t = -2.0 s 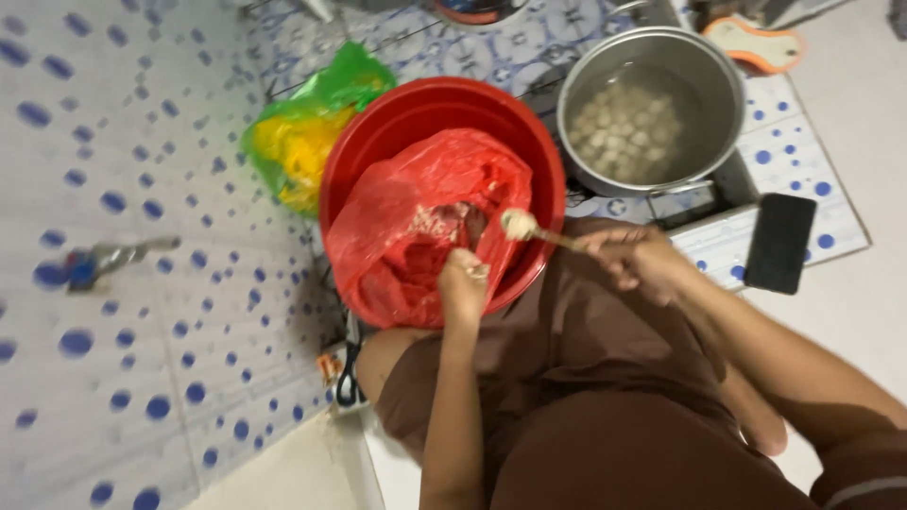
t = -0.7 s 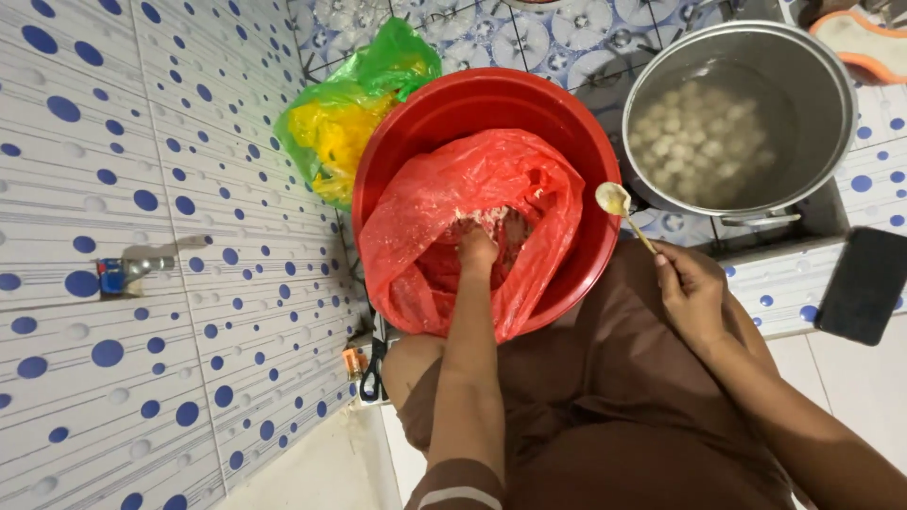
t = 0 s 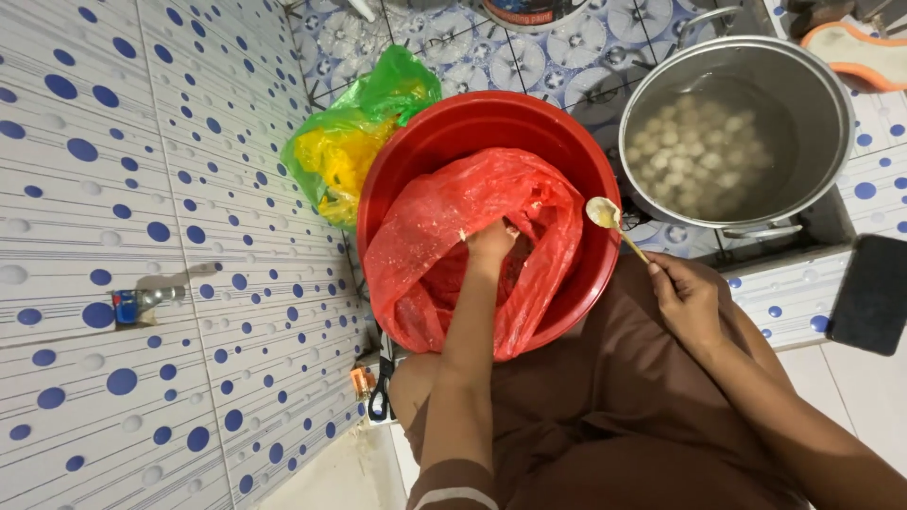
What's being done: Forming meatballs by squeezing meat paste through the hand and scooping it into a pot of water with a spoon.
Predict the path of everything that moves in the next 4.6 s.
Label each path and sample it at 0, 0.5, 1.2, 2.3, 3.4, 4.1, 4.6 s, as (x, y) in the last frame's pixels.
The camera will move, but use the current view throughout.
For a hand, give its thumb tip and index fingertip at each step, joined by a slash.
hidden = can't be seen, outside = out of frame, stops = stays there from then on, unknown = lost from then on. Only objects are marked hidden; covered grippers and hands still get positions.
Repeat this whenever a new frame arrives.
left hand: (518, 231)/(500, 223) (519, 243)/(514, 242) (492, 279)/(483, 270) (418, 327)/(409, 319) (476, 332)/(465, 325) (481, 264)/(470, 244) (474, 276)/(455, 255)

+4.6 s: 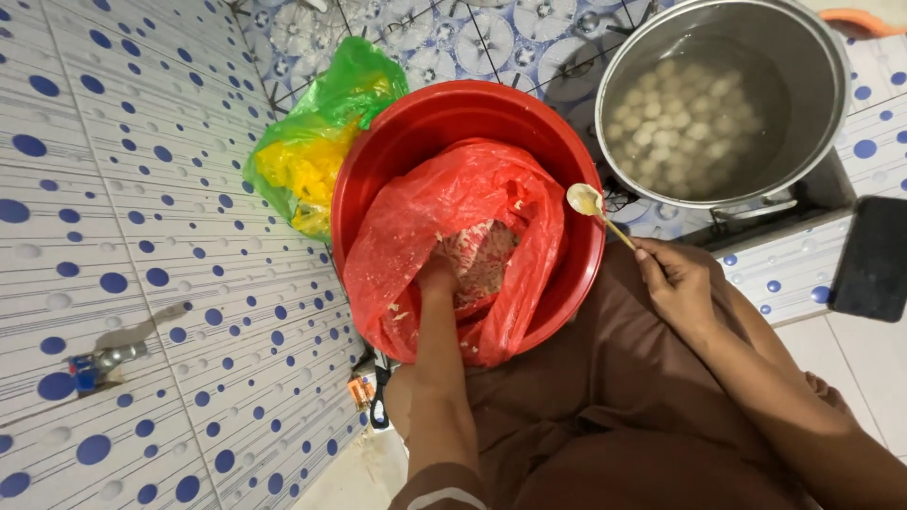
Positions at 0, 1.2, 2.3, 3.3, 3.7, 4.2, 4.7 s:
gold metal spoon: (607, 222) (600, 226) (602, 222) (599, 228) (602, 229) (491, 239) (481, 234)
lump of pale meat paste: hidden (436, 270) (461, 252) stops
left hand: (457, 269)/(437, 249) (424, 238)/(427, 238) (474, 236)/(463, 237) (478, 231)/(468, 227) (480, 233)/(468, 232) (485, 242)/(466, 230) (483, 235)/(473, 235)
right hand: (640, 250)/(630, 239) (630, 248)/(619, 239) (632, 252)/(625, 240) (630, 258)/(623, 246) (634, 258)/(628, 246) (547, 270)/(518, 255) (522, 263)/(506, 254)

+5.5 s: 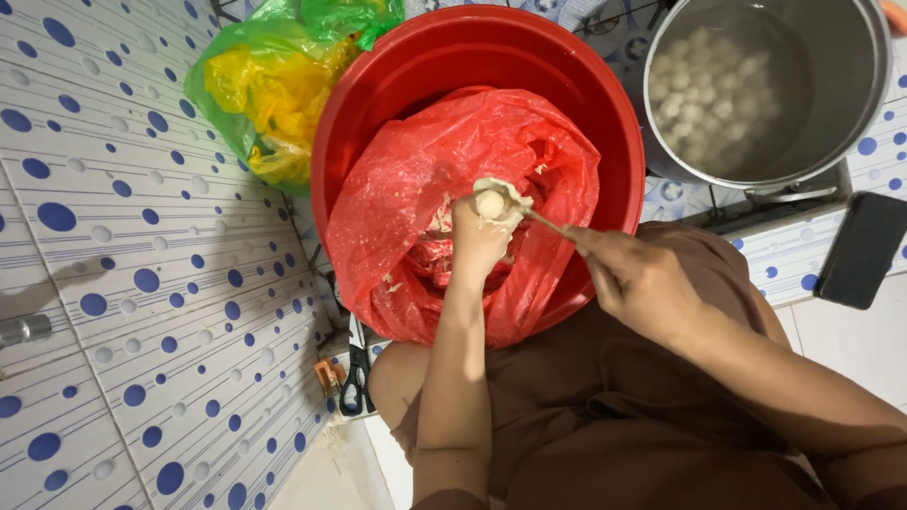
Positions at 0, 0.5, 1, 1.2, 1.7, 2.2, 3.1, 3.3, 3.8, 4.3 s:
gold metal spoon: (536, 217) (623, 171) (759, 101) (772, 103) (792, 100) (764, 151) (619, 189) stops
lump of pale meat paste: (499, 217) (498, 211) (496, 214) (491, 217) (486, 219) (481, 221) (459, 230) (469, 230) (483, 233) (488, 234)
pale meatball: (489, 203) (589, 143) hidden hidden hidden hidden hidden hidden hidden hidden
left hand: (525, 203)/(518, 201) (510, 199)/(502, 206) (505, 207)/(484, 225) (502, 214)/(485, 227) (482, 227)/(469, 203) (478, 215)/(483, 211) (479, 213)/(461, 197) (460, 198)/(458, 198) (501, 212)/(473, 210) (506, 212)/(487, 204)
right hand: (584, 248)/(564, 234) (655, 197)/(648, 216) (797, 117)/(774, 115) (806, 128)/(790, 130) (827, 123)/(810, 110) (803, 195)/(790, 188) (647, 229)/(639, 210) stops

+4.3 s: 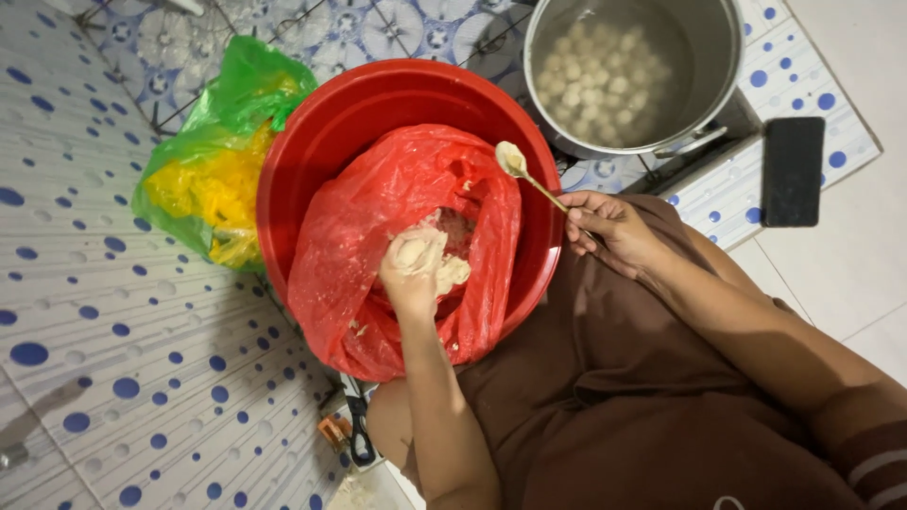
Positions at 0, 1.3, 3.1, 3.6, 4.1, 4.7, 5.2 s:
gold metal spoon: (536, 184) (448, 226) (702, 51) hidden hidden hidden hidden
lump of pale meat paste: (431, 261) (420, 260) hidden (422, 244) (425, 257) (424, 253) (420, 261)
left hand: (442, 237)/(422, 234) (436, 236)/(417, 229) (429, 256)/(429, 263) (441, 228)/(437, 238) (427, 242)/(419, 242) (442, 231)/(434, 240) (387, 248)/(420, 242)
right hand: (572, 213)/(561, 198) (512, 241)/(481, 231) (730, 128)/(713, 147) unknown

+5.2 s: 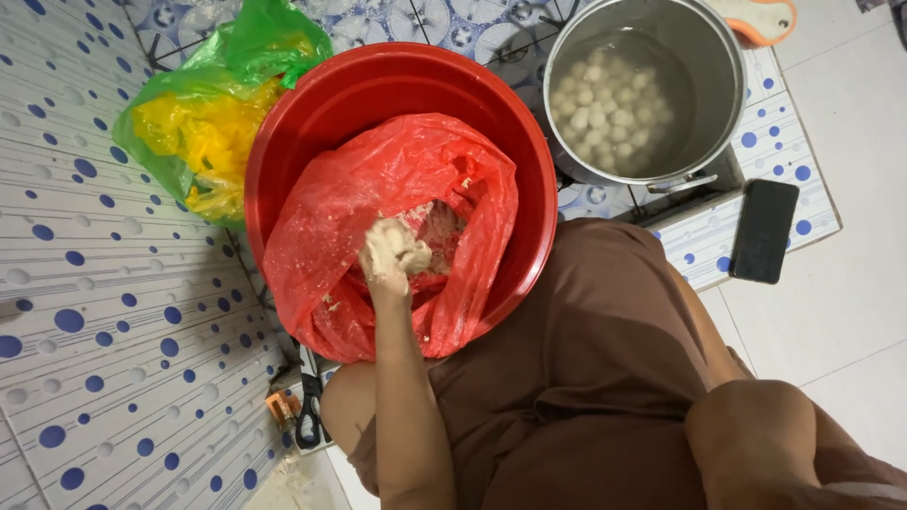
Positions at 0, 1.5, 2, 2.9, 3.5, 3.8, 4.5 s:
gold metal spoon: hidden (466, 216) (427, 246) (602, 130) (496, 220) (468, 255) (524, 199)
lump of pale meat paste: (397, 249) (398, 255) (411, 261) (422, 237) (412, 255) (419, 239) (409, 244)
pale meatball: hidden hidden (391, 250) (576, 119) hidden hidden hidden
left hand: (367, 230)/(401, 231) (420, 236)/(411, 236) (428, 233)/(418, 242) (431, 226)/(423, 237) (401, 218)/(394, 241) (449, 228)/(436, 215) (420, 220)/(409, 227)
right hand: outside (521, 248)/(509, 233) (481, 264)/(463, 256) (623, 149)/(620, 147) (543, 238)/(532, 229) (507, 260)/(497, 265) (562, 225)/(549, 217)

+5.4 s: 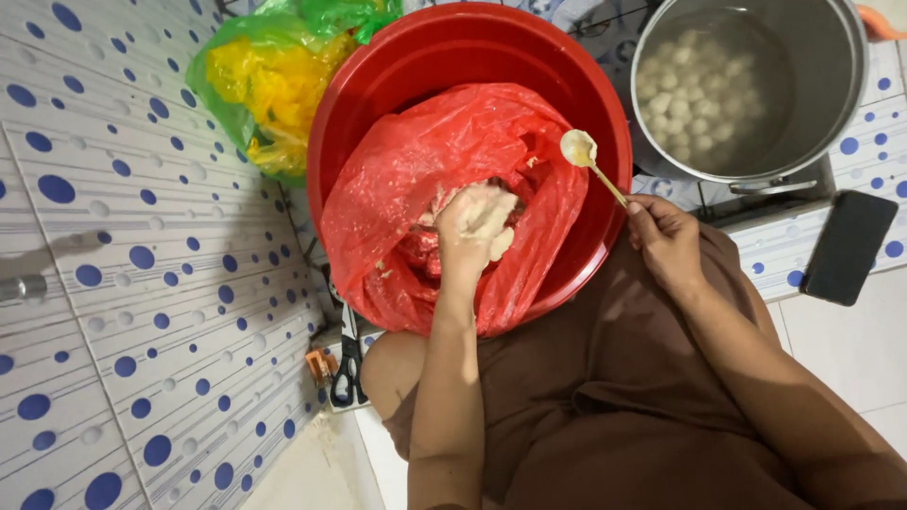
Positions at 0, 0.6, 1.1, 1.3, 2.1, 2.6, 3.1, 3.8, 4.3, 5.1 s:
gold metal spoon: (599, 174) (599, 174) (600, 174) (592, 172) (519, 219) (630, 155) (694, 91) (540, 237) (582, 195) (583, 182)
pale meatball: hidden hidden hidden hidden (475, 210) (600, 127) hidden hidden hidden hidden
left hand: (508, 200)/(499, 192) (493, 202)/(491, 198) (489, 207)/(484, 206) (479, 194)/(488, 213) (523, 212)/(507, 213) (500, 209)/(491, 215) (497, 208)/(488, 220) (522, 199)/(512, 193) (499, 202)/(478, 212) (491, 190)/(479, 204)
right hand: (634, 204)/(623, 197) (632, 204)/(623, 199) (637, 204)/(627, 199) (636, 203)/(625, 197) (562, 243)/(548, 235) (676, 177)/(663, 192) (715, 134)/(709, 122) (579, 248)/(566, 249) (617, 221)/(605, 213) (617, 211)/(607, 203)

